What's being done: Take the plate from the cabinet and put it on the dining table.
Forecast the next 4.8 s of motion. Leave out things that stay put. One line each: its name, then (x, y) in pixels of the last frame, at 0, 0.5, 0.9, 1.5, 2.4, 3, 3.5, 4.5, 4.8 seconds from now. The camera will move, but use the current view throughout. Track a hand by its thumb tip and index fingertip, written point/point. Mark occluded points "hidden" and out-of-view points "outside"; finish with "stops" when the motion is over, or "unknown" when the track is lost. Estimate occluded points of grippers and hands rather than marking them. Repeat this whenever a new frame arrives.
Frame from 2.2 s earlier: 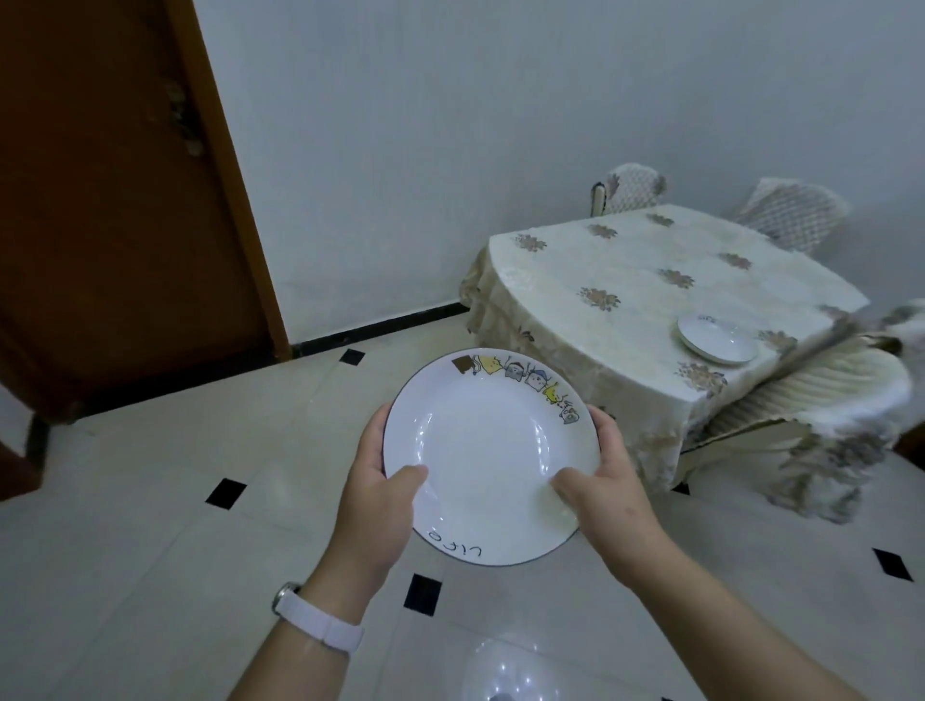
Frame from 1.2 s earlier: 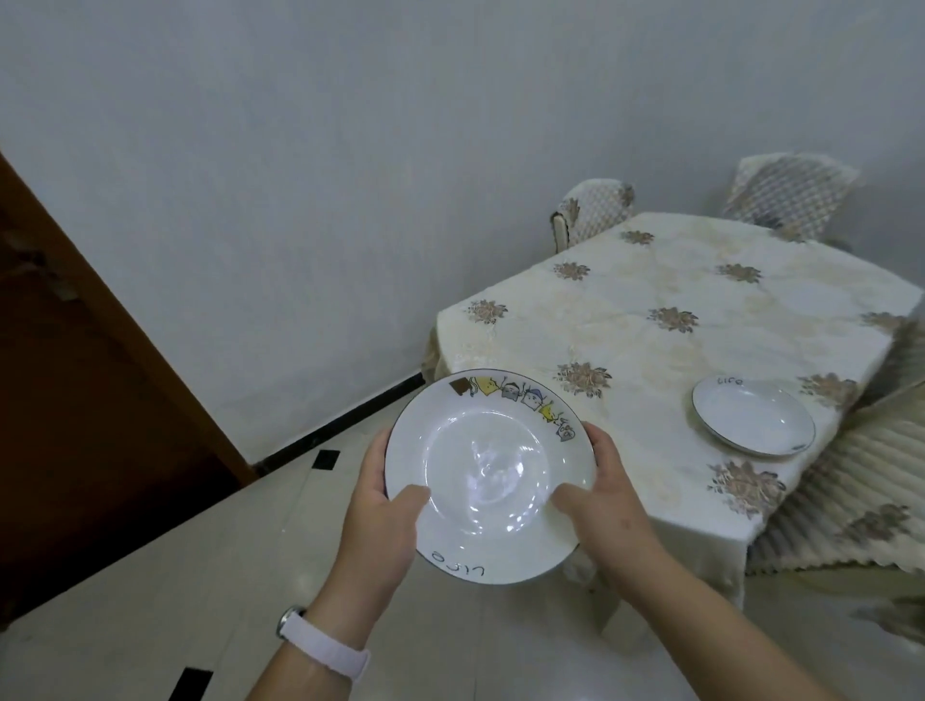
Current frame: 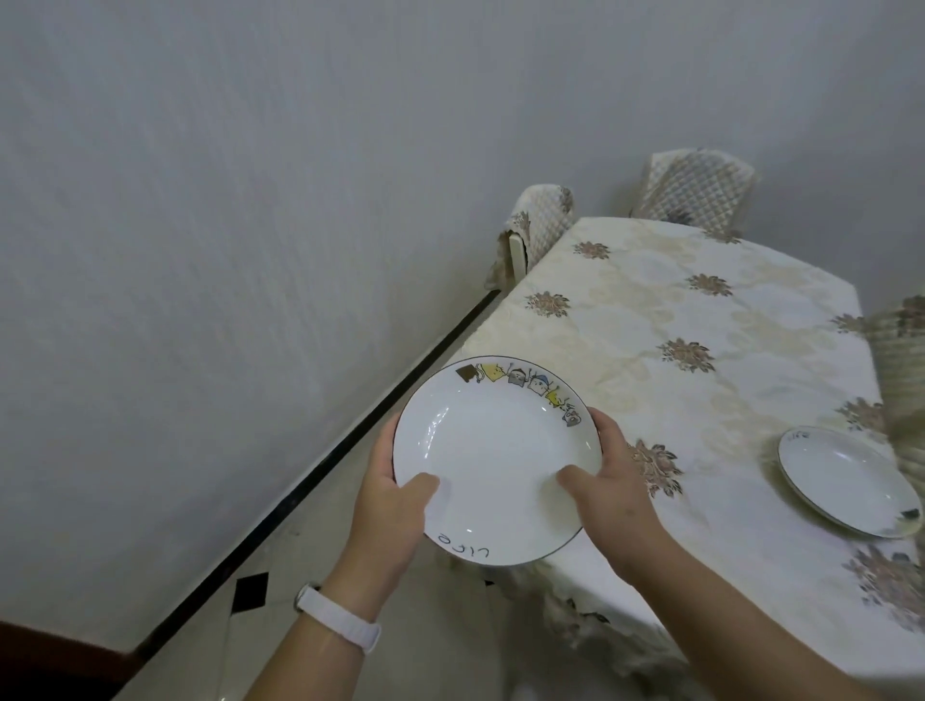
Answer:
white plate with cartoon rim: (497, 461) (495, 367) (539, 335) (534, 340) (542, 355) (539, 342) (539, 342) hidden hidden
left hand: (433, 483)/(427, 412) (450, 376)/(449, 336) (498, 330)/(502, 301) (493, 340)/(514, 310) (507, 349)/(523, 330) (509, 325)/(517, 315) (541, 347)/(561, 347) outside outside
right hand: (567, 474)/(572, 409) (542, 379)/(547, 338) (577, 354)/(592, 323) (564, 365)/(583, 342) (570, 375)/(589, 366) (578, 364)/(597, 361) (582, 379)/(608, 384) outside unknown

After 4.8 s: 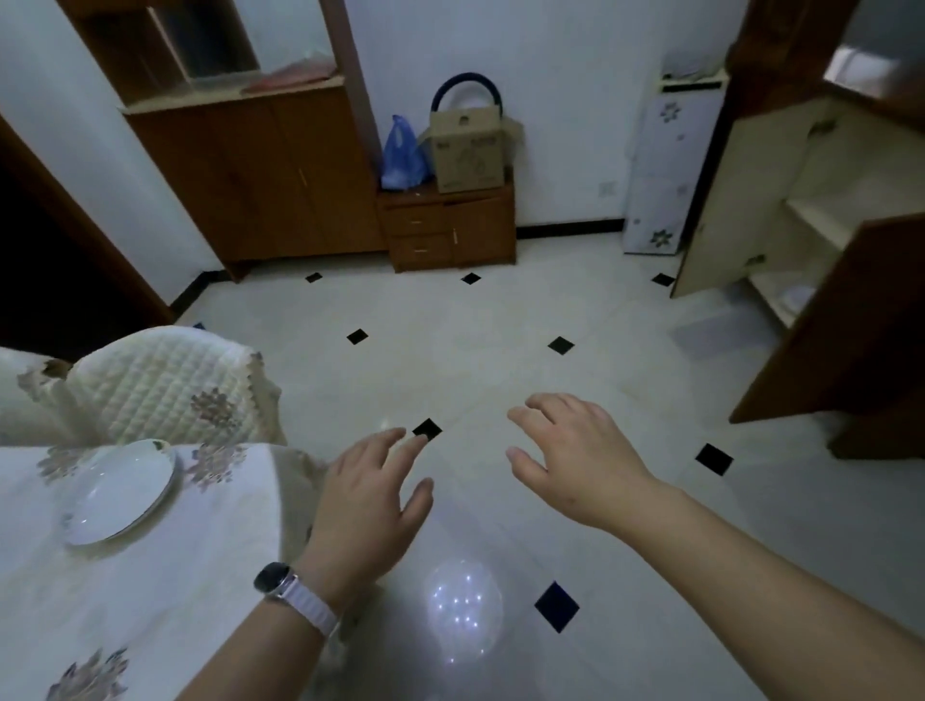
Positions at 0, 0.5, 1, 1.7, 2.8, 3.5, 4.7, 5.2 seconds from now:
left hand: (425, 483)/(416, 445) (477, 359)/(476, 341) (479, 262)/(482, 253) (580, 204)/(584, 198) (709, 142)/(716, 140) (753, 132)/(766, 126) (819, 179)/(817, 185) (782, 269)/(781, 273)
right hand: (516, 450)/(522, 426) (548, 346)/(557, 327) (535, 253)/(548, 242) (632, 204)/(643, 204) (747, 143)/(760, 150) (784, 125)/(801, 126) (839, 188)/(845, 195) (800, 281)/(807, 287)

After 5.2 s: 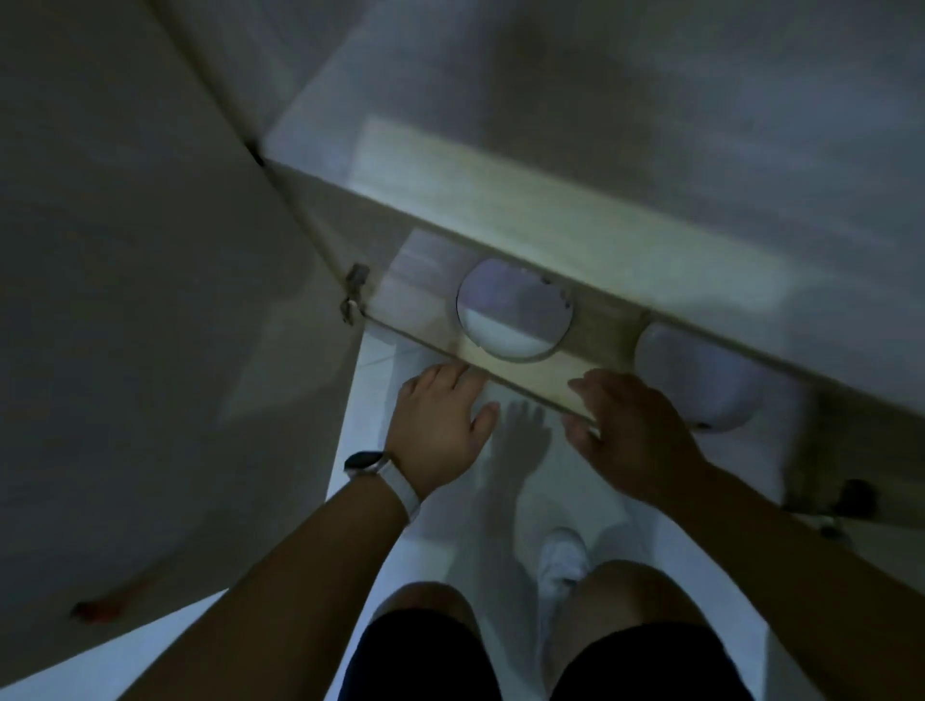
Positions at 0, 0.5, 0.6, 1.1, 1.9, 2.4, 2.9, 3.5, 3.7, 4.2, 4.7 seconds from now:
white plate with cartoon rim: (515, 308) (516, 312) (516, 311) (518, 308) (514, 369) (482, 466) hidden hidden hidden hidden hidden
left hand: (493, 406)/(480, 383) (478, 338)/(467, 330) (472, 324)/(466, 322) (478, 307)/(466, 294) (468, 373)/(456, 347) (408, 484)/(384, 431) unknown
right hand: (569, 418)/(579, 393) (553, 357)/(565, 350) (558, 341)/(567, 339) (551, 310)/(557, 303) (559, 385)/(563, 344) (575, 485)/(567, 413) unknown

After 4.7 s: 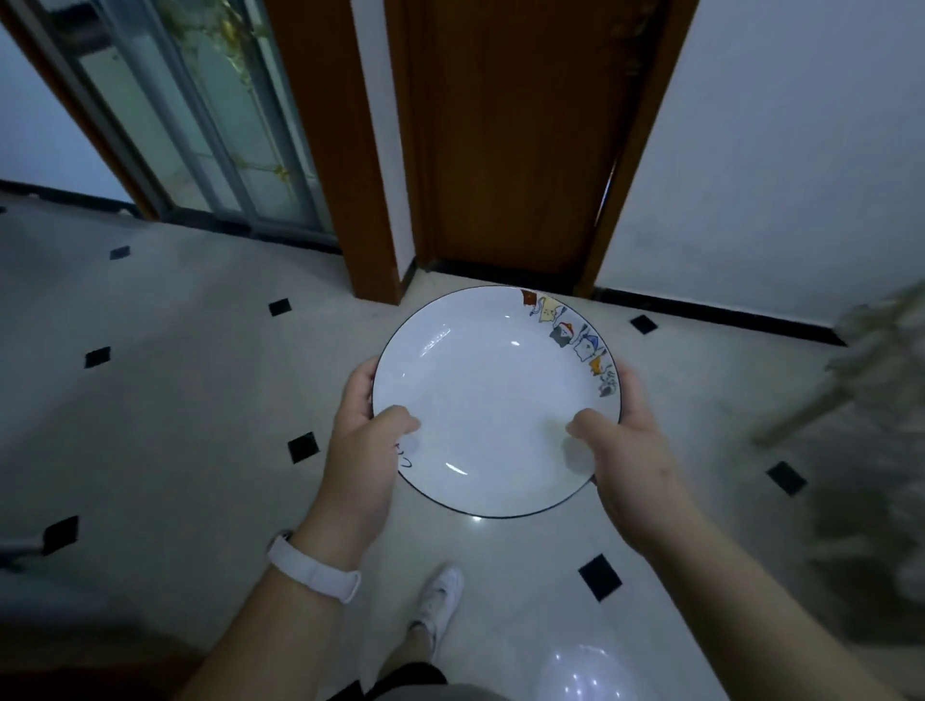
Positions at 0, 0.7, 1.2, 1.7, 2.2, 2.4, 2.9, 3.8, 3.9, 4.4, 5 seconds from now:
white plate with cartoon rim: (496, 402) (610, 249) (818, 257) outside outside outside outside outside outside outside outside
left hand: (413, 424)/(413, 363) (551, 239)/(565, 201) (749, 235)/(774, 199) (898, 216)/(921, 186) (899, 171)/(919, 147) (877, 138)/(900, 116) (889, 102)/(906, 85) outside outside outside outside
right hand: (571, 420)/(573, 354) (666, 292)/(688, 230) (876, 302)/(915, 261) outside outside outside outside outside outside outside outside

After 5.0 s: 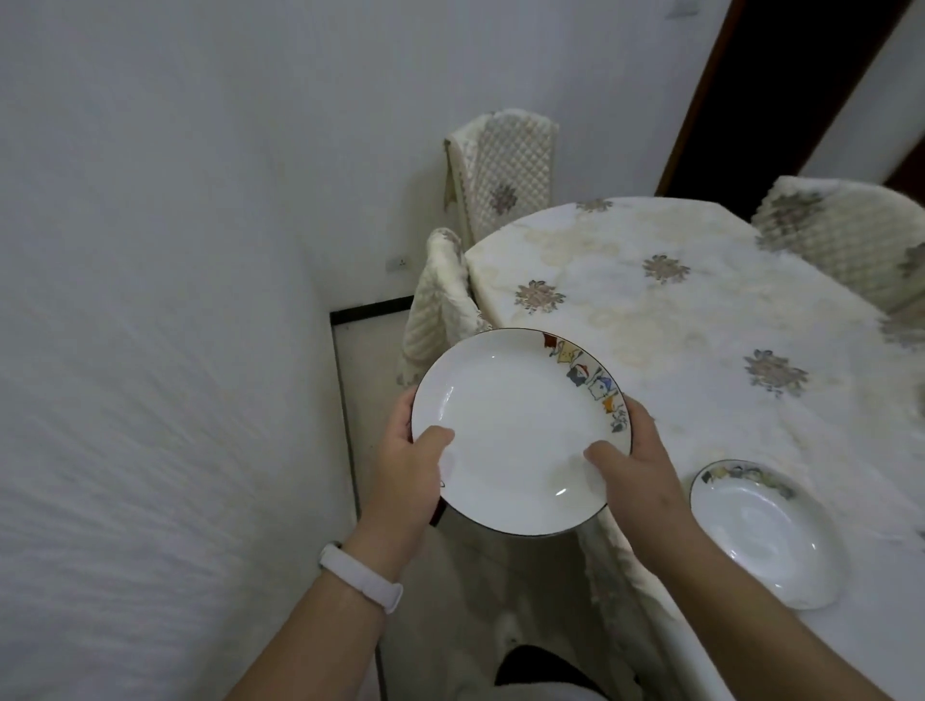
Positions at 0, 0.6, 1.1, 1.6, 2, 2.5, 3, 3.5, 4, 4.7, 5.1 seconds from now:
white plate with cartoon rim: (522, 431) (500, 307) (547, 265) (571, 279) (559, 289) (564, 291) (564, 288) (563, 282) (563, 282) hidden hidden
left hand: (449, 431)/(449, 386) (448, 311)/(452, 271) (504, 258)/(511, 230) (536, 265)/(554, 249) (533, 273)/(551, 264) (540, 272)/(557, 270) (543, 269)/(557, 264) (547, 250)/(561, 258) (589, 293)/(607, 299) (746, 573)/(784, 586) outside
right hand: (592, 445)/(597, 391) (543, 320)/(550, 284) (585, 281)/(600, 254) (596, 300)/(618, 292) (575, 310)/(599, 309) (575, 312)/(599, 317) (578, 312)/(590, 317) (586, 298)/(604, 304) (614, 343)/(633, 360) (759, 667)/(799, 700) outside

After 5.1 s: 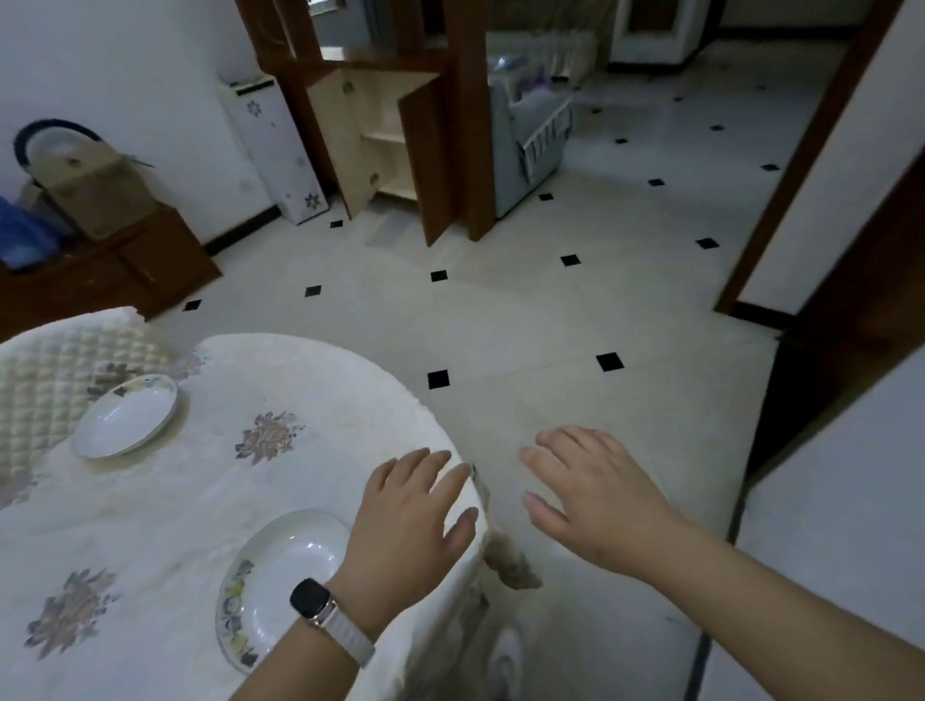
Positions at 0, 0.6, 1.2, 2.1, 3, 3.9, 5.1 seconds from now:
left hand: (466, 515)/(458, 479) (588, 343)/(585, 326) (672, 267)/(665, 258) (592, 195)/(578, 192) (447, 143)/(439, 140) (388, 108)/(380, 108) (295, 101)/(292, 99)
right hand: (531, 496)/(532, 462) (641, 344)/(646, 328) (727, 270)/(728, 265) (631, 178)/(623, 178) (478, 129)/(475, 127) (409, 101)/(406, 104) (321, 92)/(325, 95)

